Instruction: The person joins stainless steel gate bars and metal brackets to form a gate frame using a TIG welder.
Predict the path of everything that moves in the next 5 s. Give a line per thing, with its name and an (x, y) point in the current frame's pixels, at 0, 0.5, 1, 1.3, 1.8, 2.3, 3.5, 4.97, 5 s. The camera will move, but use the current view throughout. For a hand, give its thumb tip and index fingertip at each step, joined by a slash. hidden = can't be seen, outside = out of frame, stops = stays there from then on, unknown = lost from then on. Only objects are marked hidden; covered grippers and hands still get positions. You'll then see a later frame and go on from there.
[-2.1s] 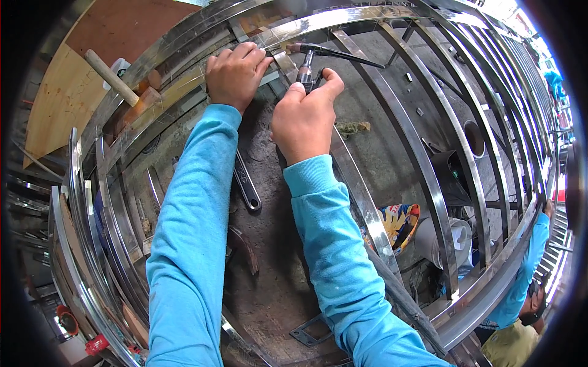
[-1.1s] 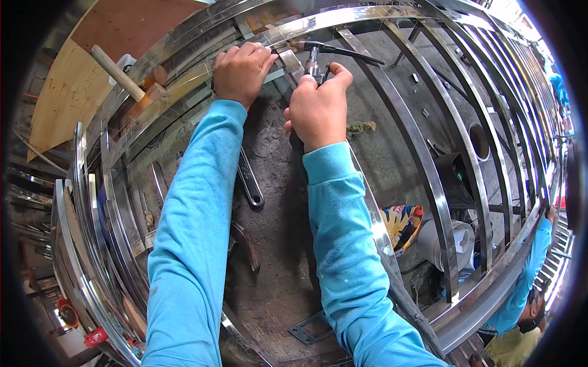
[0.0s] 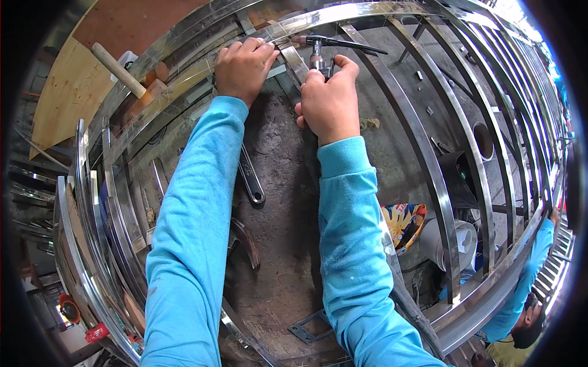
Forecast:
right hand: (315, 76)/(336, 67) (316, 76)/(337, 68) (316, 76)/(338, 67) (316, 76)/(338, 67) (317, 77)/(339, 67) (309, 76)/(332, 66) (313, 76)/(334, 65) (305, 69)/(329, 55) (306, 69)/(330, 54)

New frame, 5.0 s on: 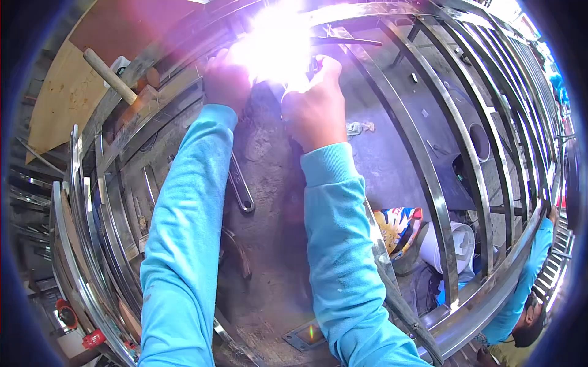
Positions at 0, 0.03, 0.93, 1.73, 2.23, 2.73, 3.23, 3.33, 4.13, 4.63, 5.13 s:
thin filler rod: hidden hidden (212, 69) (210, 69) (210, 69) (211, 69) (211, 70) (211, 69) (211, 65) (211, 62) (195, 21)
left hand: (263, 61)/(258, 58) (264, 62)/(260, 58) (268, 58)/(261, 52) (261, 61)/(258, 55) (266, 59)/(260, 53) (268, 59)/(260, 53) (267, 58)/(260, 53) (262, 61)/(255, 55) (264, 61)/(258, 54) (258, 57)/(259, 51) (261, 40)/(265, 37)
right hand: (296, 74)/(322, 59) (297, 74)/(323, 58) (303, 79)/(325, 69) (295, 78)/(318, 63) (298, 79)/(322, 69) (301, 77)/(326, 67) (302, 79)/(323, 69) (299, 77)/(321, 63) (301, 76)/(325, 65) (305, 80)/(327, 72) (307, 77)/(331, 66)

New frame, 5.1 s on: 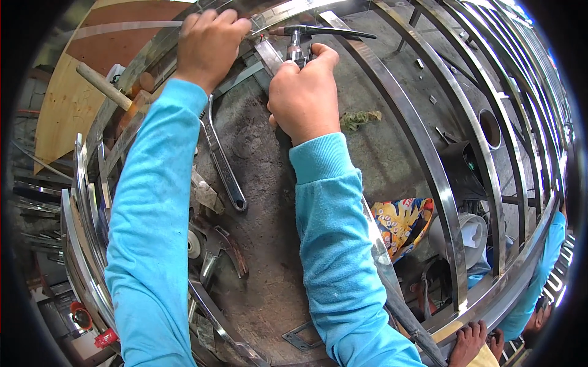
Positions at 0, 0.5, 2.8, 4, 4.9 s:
TIG welding torch: (295, 51) (295, 51) (300, 53) (396, 247) hidden
thin filler rod: (170, 24) (199, 53) hidden hidden (312, 268)
left hand: (240, 33)/(244, 29) (228, 38)/(237, 36) (260, 53)/(236, 38) (293, 267)/(296, 260) (309, 69)/(287, 81)
right hand: (290, 65)/(316, 51) (289, 65)/(316, 53) (290, 66)/(315, 47) (370, 288)/(430, 235) unknown

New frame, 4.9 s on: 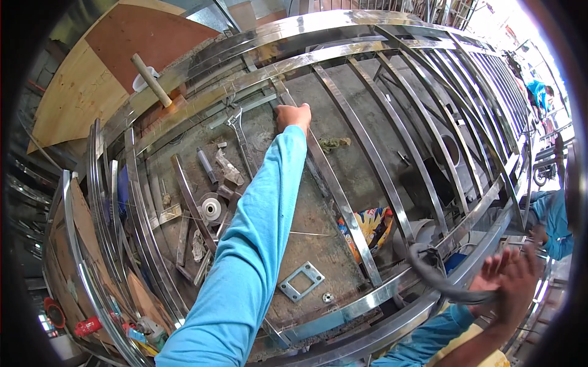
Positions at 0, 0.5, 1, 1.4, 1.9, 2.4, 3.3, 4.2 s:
left hand: (305, 106)/(289, 112) (292, 111)/(286, 121) (267, 116)/(250, 126) (233, 271)/(232, 274) (261, 275)/(250, 277) (260, 267)/(246, 270) outside outside
right hand: (513, 270)/(508, 249) (468, 276)/(461, 269) (266, 254)/(265, 241) (282, 248)/(279, 241) (320, 350)/(322, 348) (317, 349)/(320, 347) outside outside

